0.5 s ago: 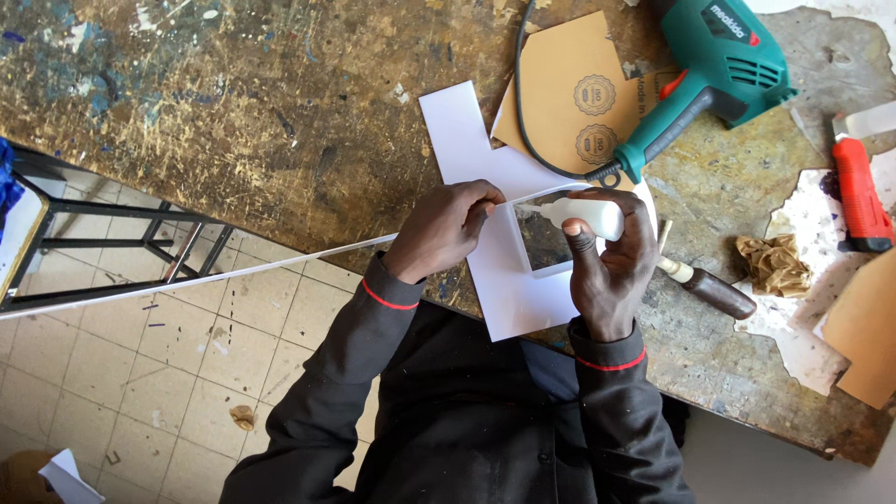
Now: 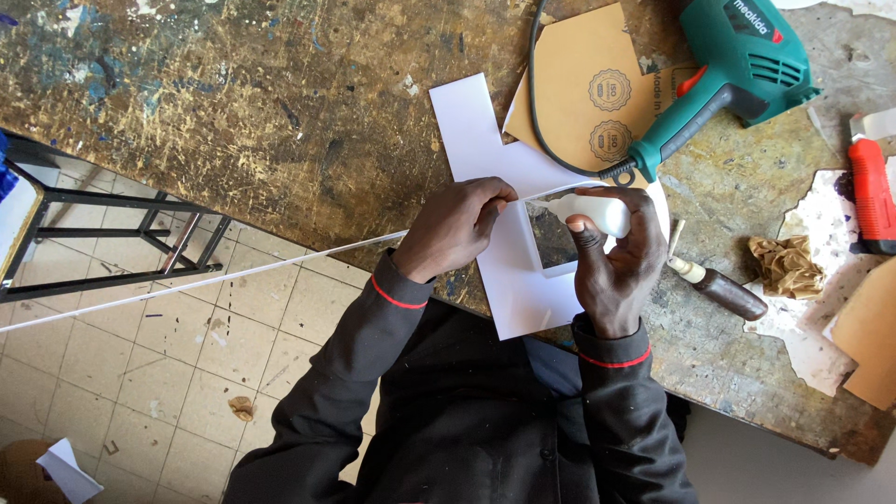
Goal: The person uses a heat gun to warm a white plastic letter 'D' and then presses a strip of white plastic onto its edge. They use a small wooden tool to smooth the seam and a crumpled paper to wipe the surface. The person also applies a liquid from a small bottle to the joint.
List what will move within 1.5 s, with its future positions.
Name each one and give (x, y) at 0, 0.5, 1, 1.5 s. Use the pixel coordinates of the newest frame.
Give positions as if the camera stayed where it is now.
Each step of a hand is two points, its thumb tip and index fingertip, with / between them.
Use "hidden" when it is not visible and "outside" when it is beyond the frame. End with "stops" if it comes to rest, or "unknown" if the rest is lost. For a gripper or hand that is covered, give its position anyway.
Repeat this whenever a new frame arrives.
small white glue bottle: (591, 214) (585, 217) (525, 266) (507, 267)
right hand: (576, 216)/(598, 193) (557, 218)/(584, 195) (503, 267)/(513, 256) (507, 259)/(495, 256)

